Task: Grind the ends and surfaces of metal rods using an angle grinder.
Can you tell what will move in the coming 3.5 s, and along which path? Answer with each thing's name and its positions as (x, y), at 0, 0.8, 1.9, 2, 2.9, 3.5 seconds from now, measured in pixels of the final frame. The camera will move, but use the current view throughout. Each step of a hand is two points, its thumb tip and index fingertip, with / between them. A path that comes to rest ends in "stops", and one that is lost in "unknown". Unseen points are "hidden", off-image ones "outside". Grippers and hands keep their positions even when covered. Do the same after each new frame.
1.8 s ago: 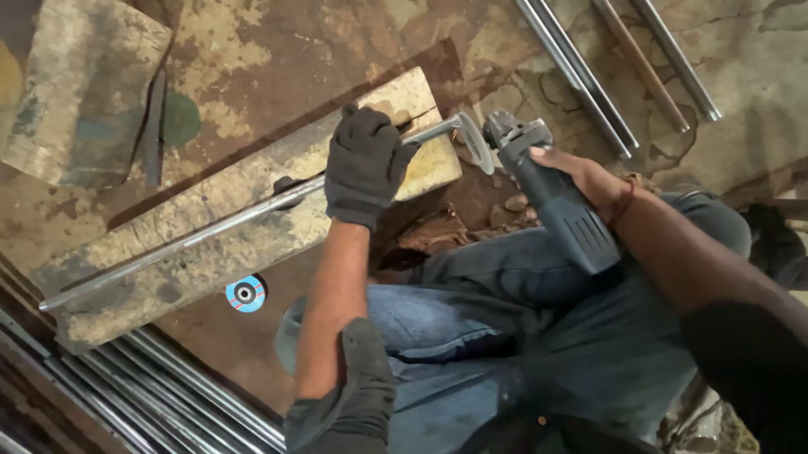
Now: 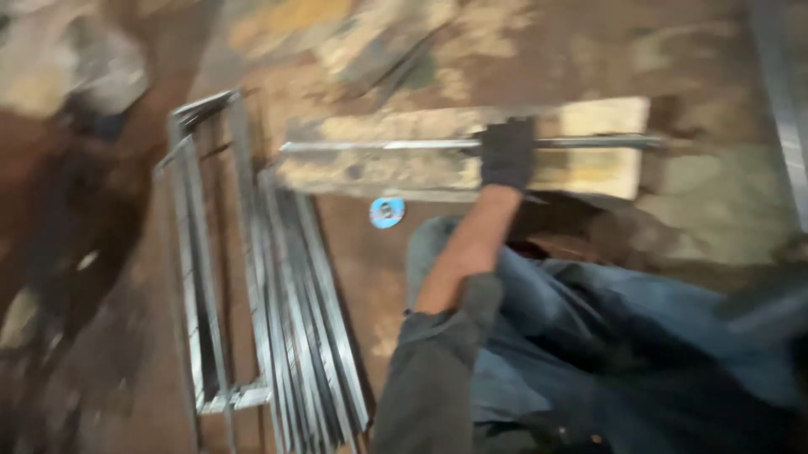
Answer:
angle grinder: (770, 309) outside outside outside outside outside
steel rod: (470, 144) (459, 139) (604, 97) (645, 80) outside (779, 7)
left hand: (525, 132)/(524, 131) (510, 134)/(512, 129) (619, 142)/(622, 143) (658, 125)/(655, 128) (782, 106)/(805, 89) (729, 129)/(750, 77)

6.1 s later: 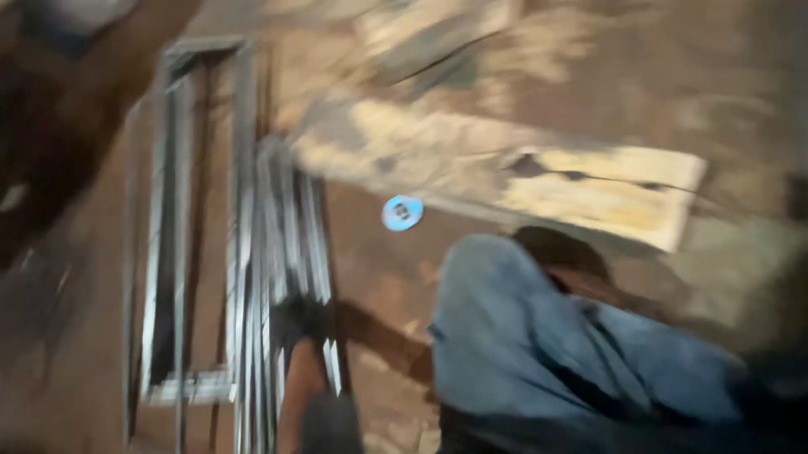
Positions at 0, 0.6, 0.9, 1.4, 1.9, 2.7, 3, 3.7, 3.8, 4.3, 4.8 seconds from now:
angle grinder: hidden outside outside outside outside (782, 272) (766, 260) (769, 262) (772, 261) (798, 267) (782, 278)
steel rod: (297, 296) (388, 239) (491, 180) (528, 169) (522, 171) (538, 145) (529, 145) (546, 137) (542, 136) (536, 149) (528, 169)
left hand: (313, 297)/(304, 290) (401, 294)/(394, 271) (497, 190)/(497, 177) (522, 175)/(531, 156) (649, 193)/(634, 147) (665, 184)/(659, 178) (664, 174)/(649, 164) (680, 150)/(673, 140) (679, 145)/(663, 139) (672, 186)/(675, 135) (653, 238)/(672, 182)

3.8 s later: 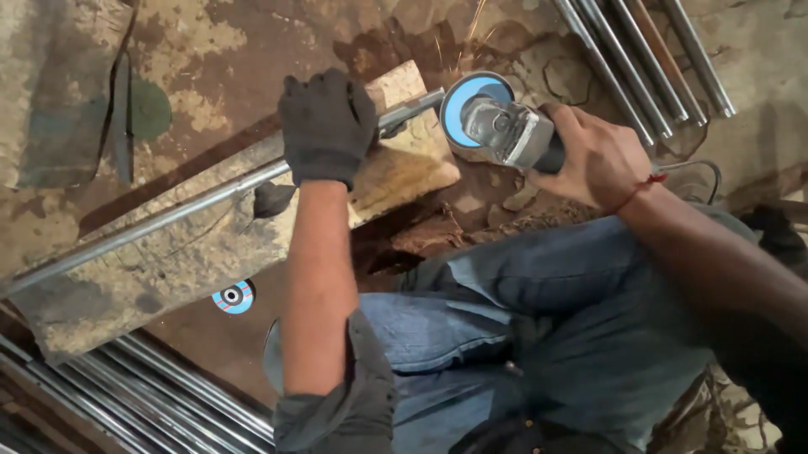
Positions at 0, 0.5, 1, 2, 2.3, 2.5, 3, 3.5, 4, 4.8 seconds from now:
angle grinder: (509, 129) (531, 116) (529, 133) (522, 133) (531, 130) (525, 124) (519, 119) (520, 129) (535, 117) (517, 125)
steel rod: (227, 192) (234, 209) (249, 230) (253, 191) (241, 203) (239, 213) (242, 205) (247, 190) (246, 210) (254, 207)
left hand: (355, 84)/(340, 86) (386, 125)/(341, 79) (415, 178)/(378, 128) (381, 98)/(356, 49) (384, 112)/(347, 62) (393, 134)/(350, 81) (393, 122)/(366, 70) (378, 92)/(352, 42) (400, 141)/(367, 88) (414, 139)/(378, 85)
right hand: (530, 171)/(550, 112) (549, 162)/(576, 94) (554, 174)/(577, 113) (546, 173)/(557, 113) (556, 175)/(576, 117) (553, 168)/(580, 113) (539, 161)/(560, 105) (546, 169)/(560, 112) (558, 160)/(584, 105) (545, 167)/(556, 103)

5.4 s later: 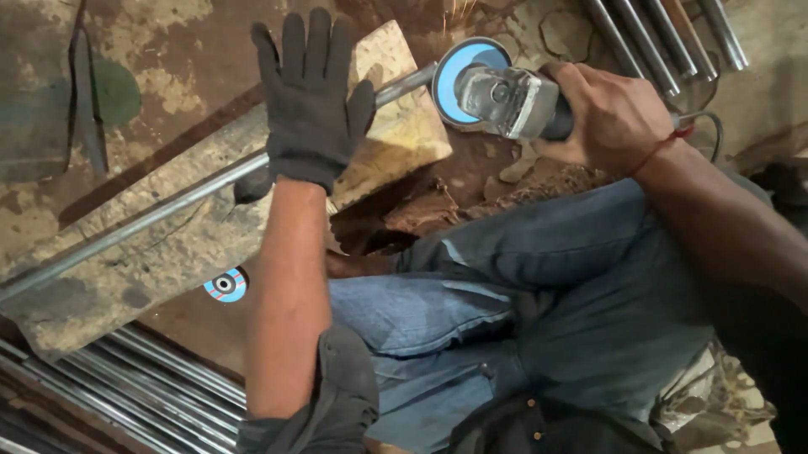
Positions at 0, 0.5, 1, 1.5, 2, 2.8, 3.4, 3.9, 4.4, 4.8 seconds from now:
angle grinder: (508, 98) (612, 96) (551, 126) (531, 123) (498, 120) (487, 130) (485, 121) (528, 79) (592, 155) (536, 184)
steel rod: (217, 183) (193, 186) (181, 213) (173, 223) (175, 210) (174, 198) (178, 168) (164, 178) (161, 214) (176, 243)
left hand: (367, 84)/(341, 21) (361, 86)/(328, 25) (374, 136)/(344, 82) (349, 151)/(346, 126) (352, 130)/(298, 87) (346, 102)/(294, 48) (336, 31)/(322, 54) (311, 30)/(297, 51) (347, 120)/(304, 76) (375, 146)/(349, 143)
right hand: (537, 147)/(552, 77) (601, 161)/(644, 69) (542, 175)/(569, 109) (513, 170)/(560, 112) (514, 168)/(547, 113) (508, 180)/(531, 113) (505, 171)/(530, 112) (530, 137)/(569, 74) (614, 129)/(564, 143) (530, 141)/(512, 173)

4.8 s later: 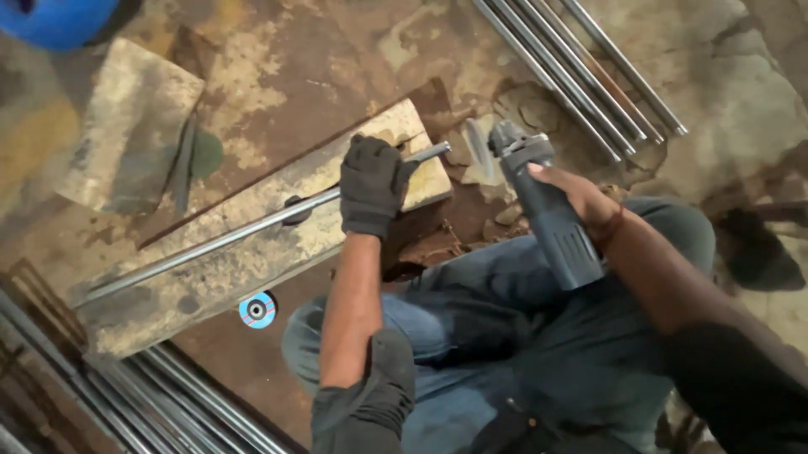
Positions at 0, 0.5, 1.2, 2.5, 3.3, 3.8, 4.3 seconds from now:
angle grinder: (543, 202) (540, 207) (537, 207) (538, 209) (513, 128) (505, 143) (506, 133)
steel rod: (263, 224) (270, 213) (270, 215) (266, 215) (248, 201) (250, 192) (252, 195)
left hand: (417, 165)/(398, 161) (424, 159)/(411, 149) (426, 160)/(412, 150) (409, 151)/(394, 124) (406, 136)/(381, 96) (397, 121)/(376, 88) (405, 138)/(378, 96)
right hand: (537, 166)/(523, 195) (532, 175)/(521, 202) (529, 174)/(516, 199) (531, 184)/(522, 198) (508, 158)/(537, 113) (515, 182)/(542, 137) (518, 169)/(540, 119)

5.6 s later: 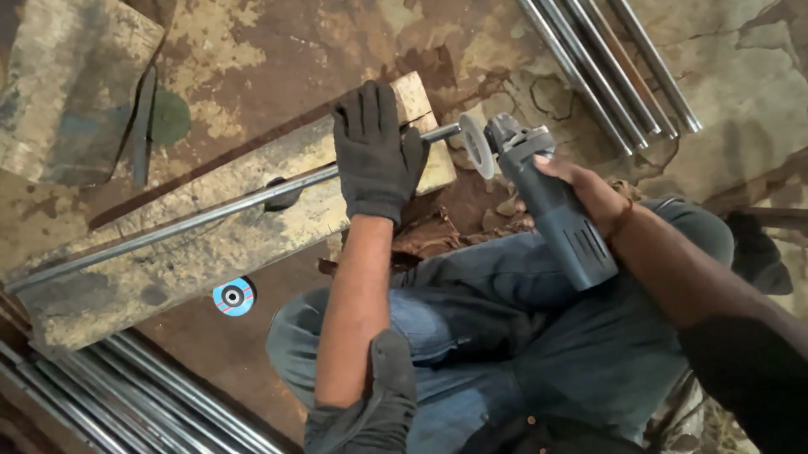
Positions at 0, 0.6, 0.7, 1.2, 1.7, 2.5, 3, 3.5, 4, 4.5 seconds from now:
angle grinder: (545, 198) (537, 192) (542, 201) (541, 201) (639, 163) (678, 141) (702, 127) (706, 159) (691, 154) (698, 151)
steel rod: (235, 207) (239, 206) (241, 206) (242, 205) (257, 211) (376, 188) (284, 273) (148, 400) (259, 248) (264, 225)
left hand: (416, 132)/(384, 86) (419, 133)/(386, 84) (419, 130)/(387, 83) (411, 121)/(378, 76) (415, 110)/(391, 89) (373, 187)/(372, 182) (280, 265)/(245, 266) outside (174, 295)/(199, 286) (195, 250)/(162, 284)
right hand: (541, 160)/(520, 181) (531, 157)/(515, 181) (533, 165)/(517, 187) (534, 165)/(518, 192) (678, 164)/(606, 150) (615, 106)/(579, 103) (720, 134)/(674, 115) (728, 164)/(677, 143) (714, 170)/(659, 148) (716, 175)/(658, 157)

